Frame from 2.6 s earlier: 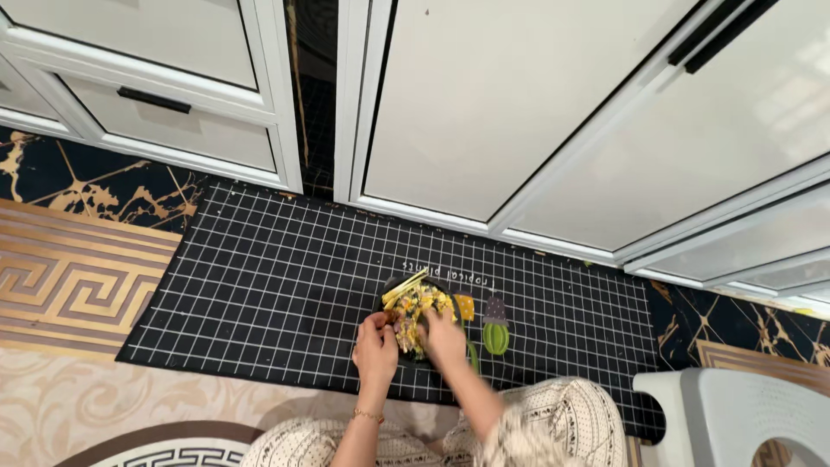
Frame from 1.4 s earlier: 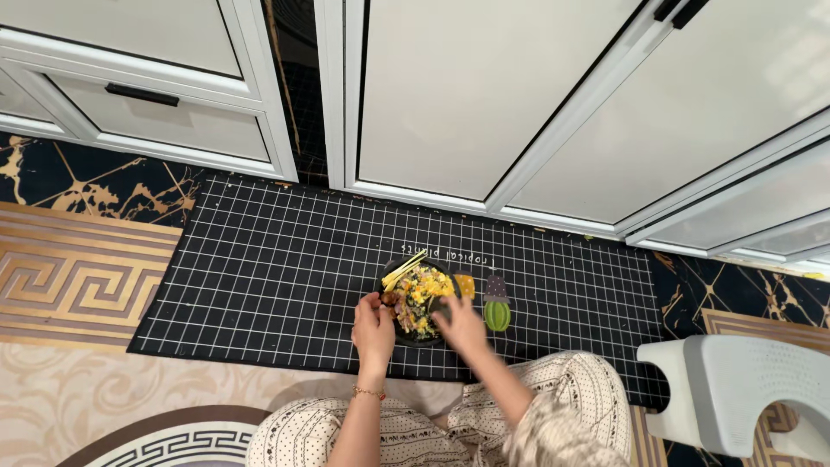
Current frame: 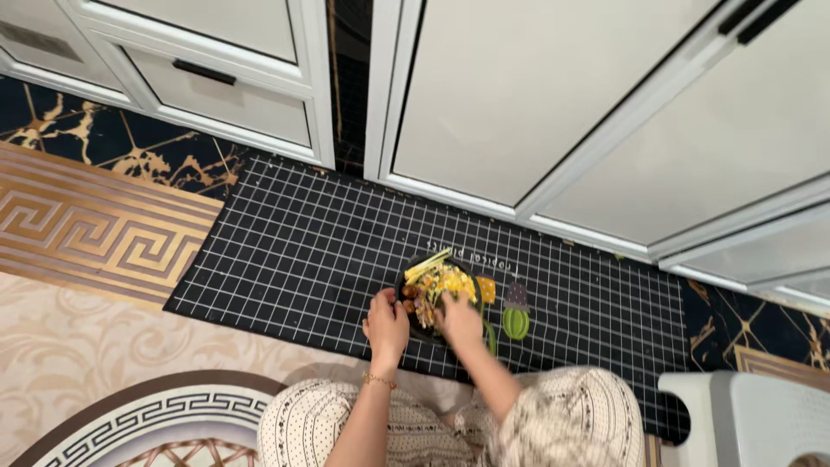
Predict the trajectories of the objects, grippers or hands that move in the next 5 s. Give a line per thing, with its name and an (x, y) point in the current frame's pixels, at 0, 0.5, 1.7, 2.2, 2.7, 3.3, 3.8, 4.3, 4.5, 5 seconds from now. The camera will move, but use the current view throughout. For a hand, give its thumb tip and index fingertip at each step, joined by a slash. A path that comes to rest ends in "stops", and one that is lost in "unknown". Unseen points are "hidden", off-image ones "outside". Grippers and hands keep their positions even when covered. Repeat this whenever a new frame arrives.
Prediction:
left hand: (398, 302)/(392, 291) (403, 298)/(393, 287) (407, 305)/(401, 297) (403, 302)/(399, 295) (409, 304)/(404, 293) (413, 313)/(400, 302) (412, 314)/(392, 302) (401, 320)/(390, 302) (400, 321)/(388, 301) (396, 311)/(380, 287)
right hand: (436, 310)/(447, 293) (428, 304)/(439, 283) (429, 295)/(441, 283) (446, 309)/(458, 303) (441, 311)/(452, 302) (445, 305)/(461, 290) (446, 306)/(465, 294) (430, 325)/(430, 307) (431, 313)/(434, 299) (431, 305)/(431, 287)

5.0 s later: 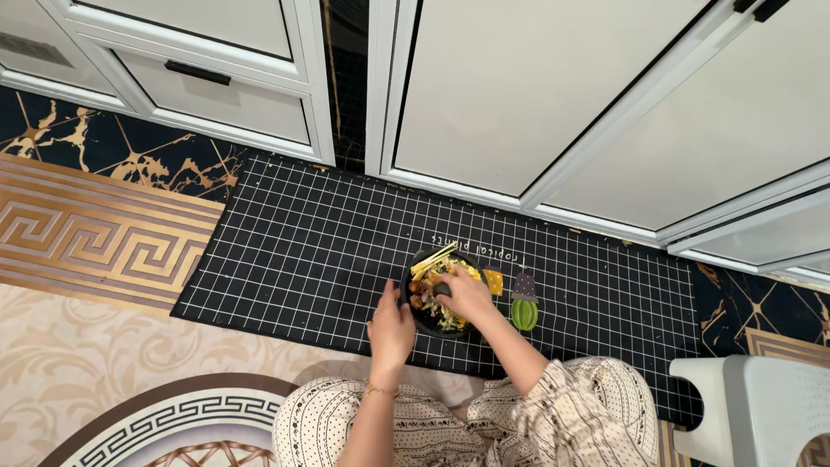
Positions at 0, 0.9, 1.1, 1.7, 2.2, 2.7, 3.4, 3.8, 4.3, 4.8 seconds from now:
dark stone pestle: (442, 289) (447, 271) (434, 269) (444, 285) (430, 284) (453, 293) (442, 302) (427, 279) (446, 303) (453, 294)
left hand: (405, 308)/(388, 284) (410, 303)/(392, 279) (409, 302)/(391, 278) (415, 303)/(398, 278) (415, 304)/(398, 278) (415, 304)/(395, 278) (406, 299)/(389, 275) (407, 306)/(389, 281) (414, 299)/(396, 273) (484, 330)/(484, 300)
right hand: (439, 300)/(439, 281) (442, 282)/(448, 268) (431, 280)/(436, 264) (443, 302)/(443, 284) (430, 295)/(430, 278) (452, 297)/(454, 283) (444, 314)/(446, 296) (429, 283)/(432, 267) (443, 309)/(450, 296) (447, 299)/(457, 286)

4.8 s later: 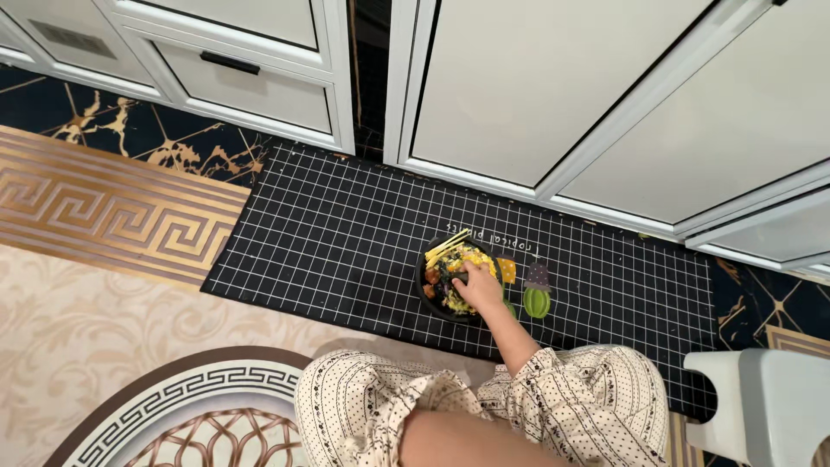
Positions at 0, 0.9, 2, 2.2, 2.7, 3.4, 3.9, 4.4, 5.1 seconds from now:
dark stone pestle: (459, 276) (445, 282) (458, 246) (450, 281) (449, 273) (451, 284) (457, 262) (446, 253) (460, 267)
left hand: (485, 296)/(484, 268) (484, 298)/(481, 282) (403, 257)/(395, 248) (404, 258)/(397, 247) (412, 260)/(407, 251) (408, 256)/(403, 246) stops
right hand: (452, 281)/(463, 269) (442, 287)/(449, 276) (452, 254)/(461, 250) (447, 288)/(453, 273) (445, 274)/(456, 264) (450, 288)/(450, 276) (446, 273)/(458, 262) (450, 263)/(451, 252) (451, 273)/(460, 269)

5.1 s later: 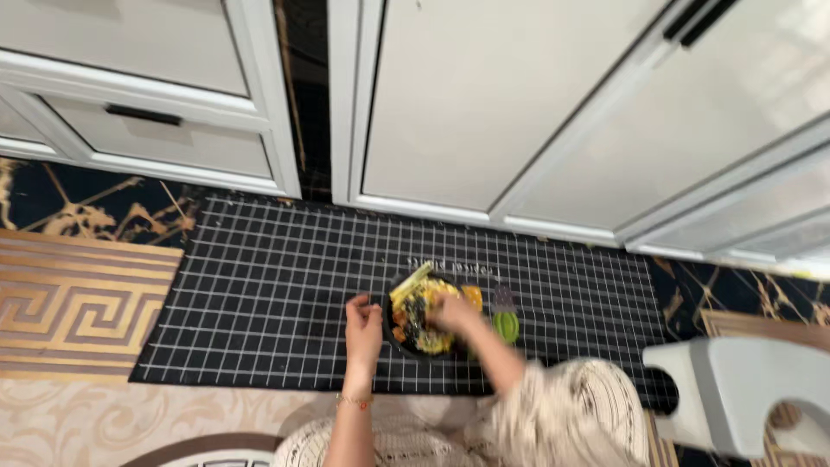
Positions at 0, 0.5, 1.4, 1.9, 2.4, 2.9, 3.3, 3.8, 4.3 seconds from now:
dark stone pestle: (434, 309) (431, 313) (449, 295) (444, 305) (449, 295) (426, 292) (450, 289) (425, 313) (434, 312)
right hand: (426, 317)/(433, 310) (424, 322)/(431, 304) (439, 307)/(449, 299) (435, 316)/(444, 305) (436, 300)/(446, 292) (422, 305)/(432, 297) (440, 298)/(450, 290) (423, 320)/(431, 306) (421, 320)/(431, 313)

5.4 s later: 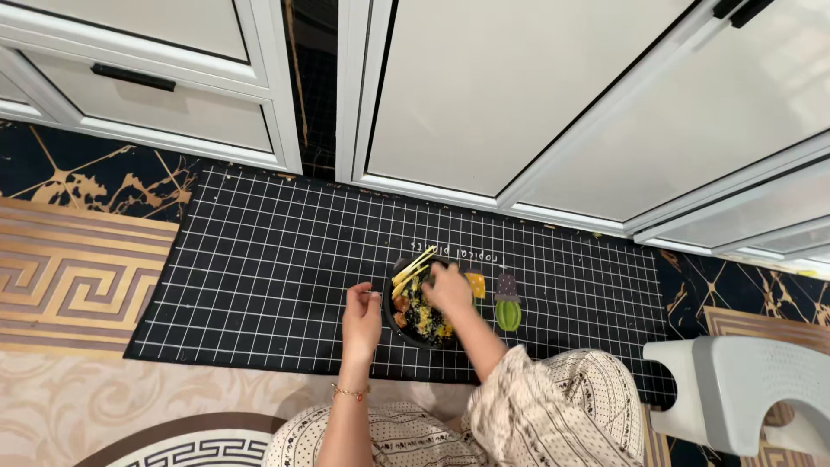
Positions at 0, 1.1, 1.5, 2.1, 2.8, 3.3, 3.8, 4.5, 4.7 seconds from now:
dark stone pestle: (432, 276) (417, 299) (423, 295) (411, 308) (421, 310) (420, 312) (426, 319) (442, 286) (449, 274)
left hand: (375, 296)/(371, 289) (376, 297)/(373, 289) (368, 295)/(365, 286) (368, 295)/(364, 287) (365, 294)/(357, 288) (363, 294)/(356, 288) stops
right hand: (422, 287)/(434, 277) (413, 303)/(423, 284) (414, 301)/(426, 290) (402, 310)/(412, 284) (411, 311)/(420, 296) (415, 326)/(418, 308) (420, 334)/(426, 315) (432, 294)/(437, 287) (443, 281)/(451, 270)

